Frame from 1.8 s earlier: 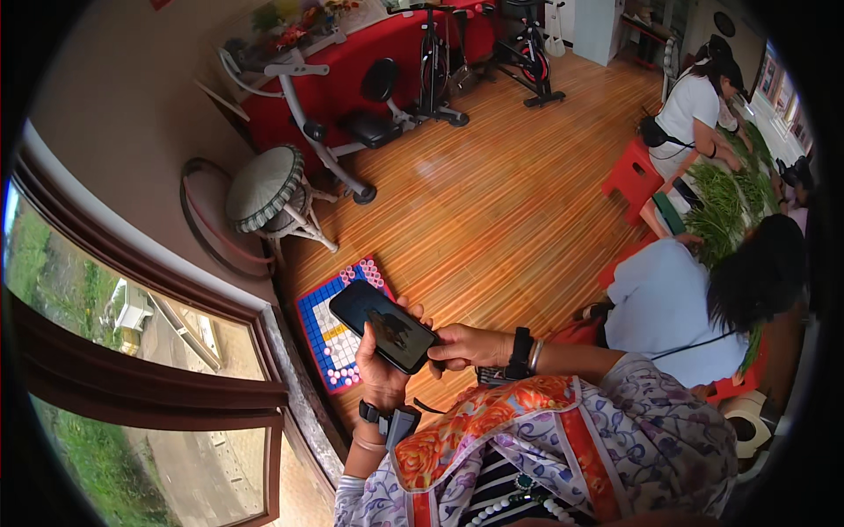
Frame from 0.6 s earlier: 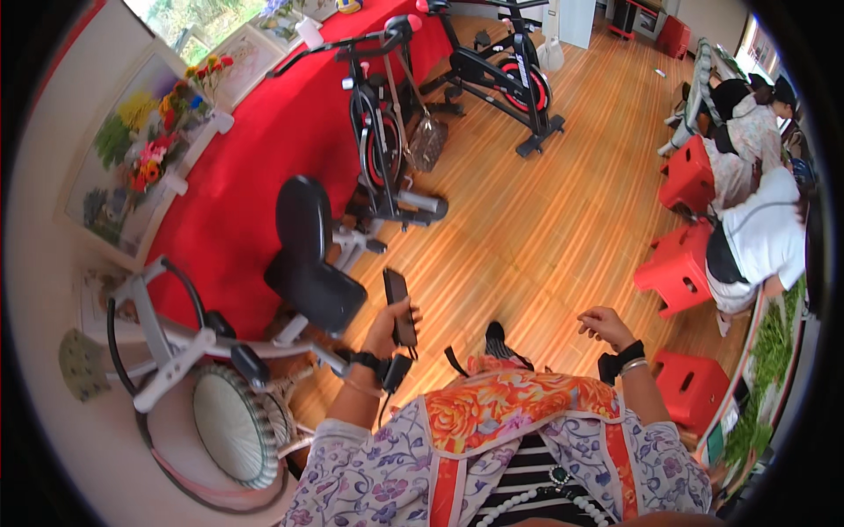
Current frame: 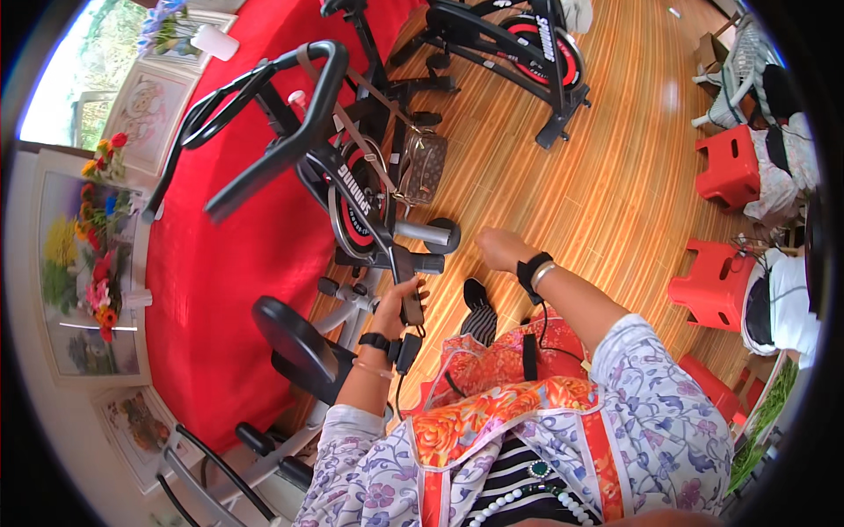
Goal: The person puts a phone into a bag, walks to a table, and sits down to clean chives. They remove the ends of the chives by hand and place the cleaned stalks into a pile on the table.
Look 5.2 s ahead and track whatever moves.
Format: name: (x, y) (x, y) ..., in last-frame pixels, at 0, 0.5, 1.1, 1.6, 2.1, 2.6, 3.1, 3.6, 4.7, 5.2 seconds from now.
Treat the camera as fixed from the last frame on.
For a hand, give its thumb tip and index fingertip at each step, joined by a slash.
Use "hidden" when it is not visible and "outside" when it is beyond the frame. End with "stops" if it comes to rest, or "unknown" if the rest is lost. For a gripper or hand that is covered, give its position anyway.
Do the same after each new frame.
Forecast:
black smartphone: (407, 285) (413, 224) (441, 186) (456, 212) (468, 233) (463, 219) hidden hidden hidden hidden
brown shoulder bag: (422, 167) (422, 167) (458, 183) (479, 185) (476, 198) (471, 193) (470, 193) (462, 186) hidden hidden
left hand: (414, 273)/(425, 278) (426, 220)/(420, 217) (449, 189)/(445, 190) (464, 207)/(463, 210) (464, 214)/(465, 220) (458, 183)/(468, 195) (459, 186)/(463, 195) (457, 194)/(454, 197) (525, 221)/(526, 218) (610, 437)/(613, 426)
right hand: (489, 248)/(487, 245) (422, 181)/(421, 179) (461, 202)/(459, 202) (478, 210)/(478, 210) (487, 202)/(485, 203) (490, 200)/(485, 200) (486, 201)/(481, 202) (475, 204)/(468, 202) (628, 354)/(628, 345) outside

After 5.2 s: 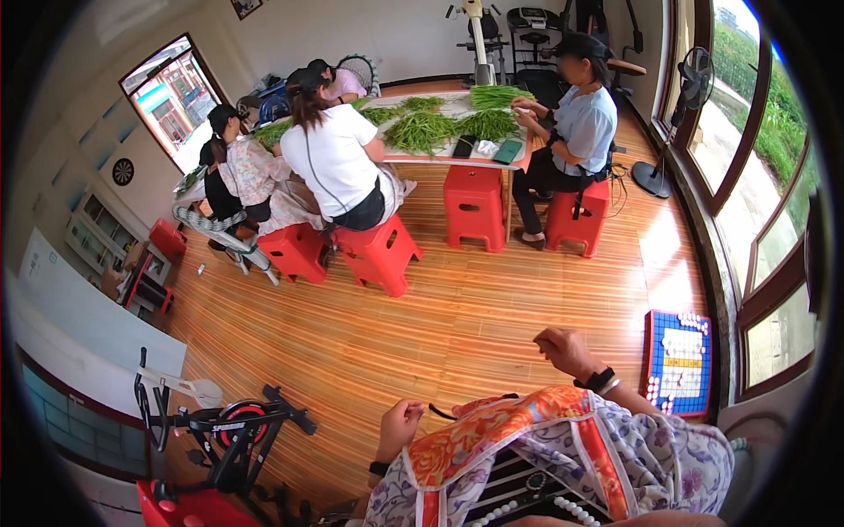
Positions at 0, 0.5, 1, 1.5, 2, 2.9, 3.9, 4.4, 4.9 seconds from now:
left hand: (422, 403)/(418, 399) (572, 292)/(567, 289) (640, 210)/(642, 214) (667, 161)/(667, 163) (664, 120)/(663, 124) (605, 67)/(605, 70) (546, 53)/(546, 56) (508, 50)/(508, 52) (489, 56)/(490, 58)
right hand: (542, 341)/(540, 339) (668, 311)/(666, 308) (699, 299)/(694, 304) (724, 224)/(721, 228) (698, 152)/(696, 156) (616, 83)/(615, 86) (531, 64)/(530, 67) (499, 69)/(499, 71) (442, 65)/(441, 68)

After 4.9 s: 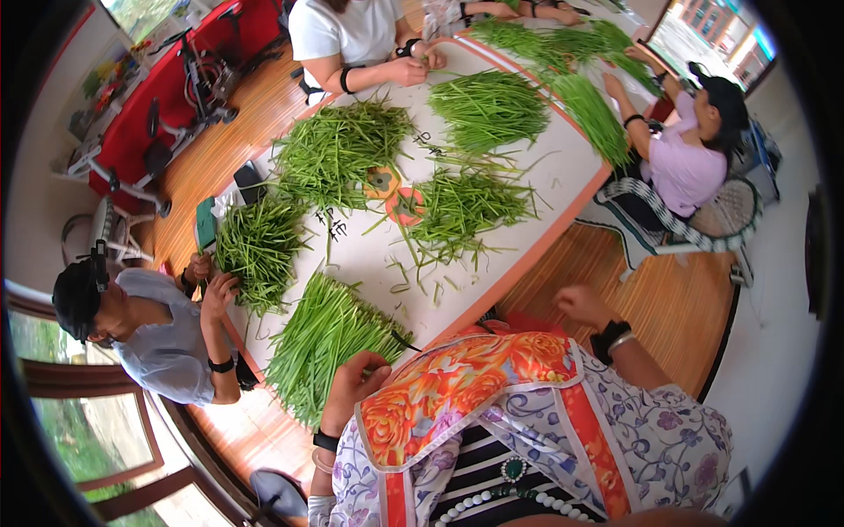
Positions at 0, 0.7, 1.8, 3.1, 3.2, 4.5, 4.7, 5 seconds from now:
loose pile of chive trimmings: (464, 211) (450, 218) (428, 220) (397, 220) stops
small bunch of chives: hidden hidden hidden hidden hidden hidden (483, 218) (452, 235)
left hand: (388, 368)/(385, 365) (443, 297)/(434, 295) (458, 288)/(446, 283) (448, 252)/(440, 241) (455, 257)/(448, 248) (466, 234)/(466, 229) (457, 228)/(455, 214) (429, 231)/(438, 226)
right hand: (558, 302)/(556, 299) (497, 196)/(486, 185) (494, 217)/(487, 207) (458, 220)/(445, 208) (464, 217)/(451, 204) (481, 163)/(483, 160) (468, 216)/(469, 213) (466, 230)/(462, 231)

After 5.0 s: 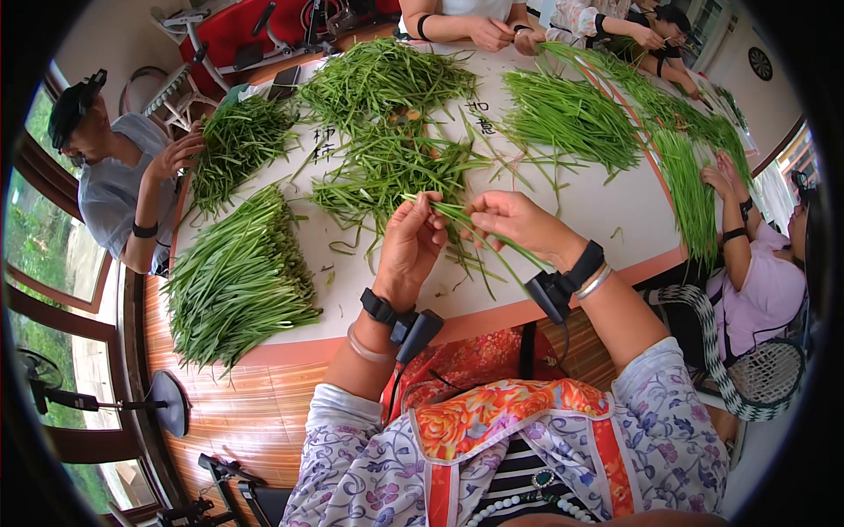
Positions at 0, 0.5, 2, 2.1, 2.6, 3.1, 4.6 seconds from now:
small bunch of chives: (451, 213) (445, 211) (425, 230) (446, 236) (454, 251) (442, 260) (425, 255)
left hand: (421, 190)/(437, 192) (408, 189)/(425, 190) (384, 193)/(398, 199) (401, 197)/(418, 201) (438, 199)/(461, 206) (438, 201)/(453, 214) (399, 186)/(413, 186)
right hand: (473, 215)/(468, 217) (530, 210)/(530, 209) (571, 233)/(577, 232) (570, 217)/(576, 218) (494, 193)/(489, 184) (566, 175)/(569, 177) (509, 245)/(505, 253)

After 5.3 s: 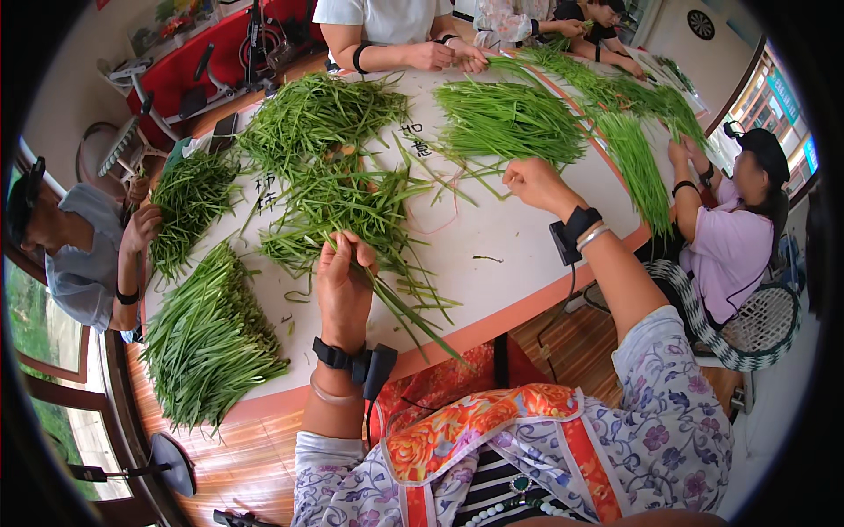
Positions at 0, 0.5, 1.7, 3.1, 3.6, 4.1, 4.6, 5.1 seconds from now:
small bunch of chives: (376, 283) (383, 296) (387, 300) (374, 288) (370, 287) (381, 300) (389, 299) (390, 289)
left hand: (340, 230)/(352, 237) (354, 233)/(367, 240) (363, 236)/(378, 253) (331, 233)/(338, 235) (344, 237)/(352, 236) (361, 235)/(375, 240) (374, 237)/(386, 233) (366, 235)/(377, 247)
right hand: (509, 181)/(507, 178) (492, 173)/(491, 169) (479, 148)/(478, 144) (459, 291)/(466, 297) (484, 141)/(490, 134) (484, 136)/(489, 137) (395, 247)/(403, 250) (486, 143)/(487, 142)

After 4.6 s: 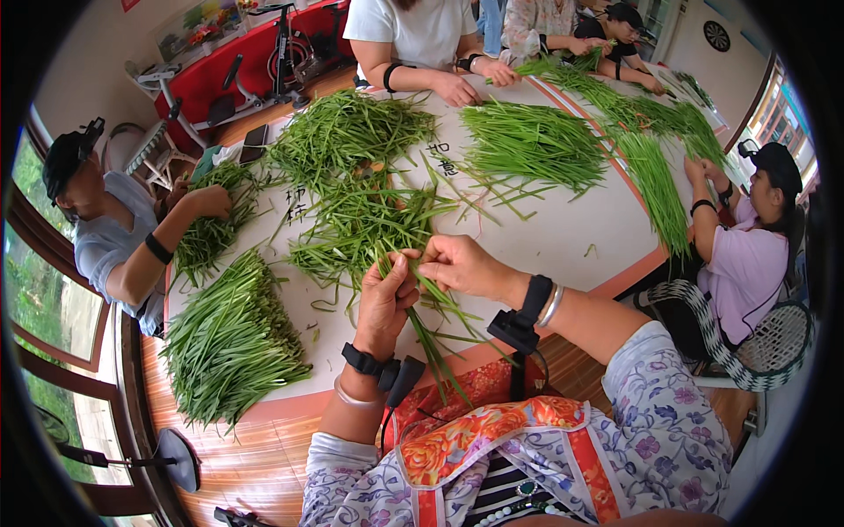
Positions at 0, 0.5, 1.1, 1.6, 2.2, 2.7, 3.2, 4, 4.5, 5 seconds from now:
small bunch of chives: (413, 311) (414, 302) (416, 308) (414, 305) (423, 294) (410, 305) stops
handful of chives: hidden hidden hidden hidden hidden hidden hidden (529, 135) (554, 106) (550, 104)
left hand: (401, 252)/(413, 248) (394, 249)/(404, 261) (395, 248)/(407, 259) (389, 247)/(403, 237) (395, 247)/(405, 251) (380, 246)/(393, 255) unknown
right hand: (421, 262)/(428, 265) (510, 164)/(511, 162) (504, 158)/(506, 155) (434, 217)/(427, 204) (419, 234)/(430, 240) (505, 171)/(506, 169) (506, 149)/(508, 144) (508, 131)/(512, 128) (560, 74)/(553, 75) (554, 65)/(548, 61)

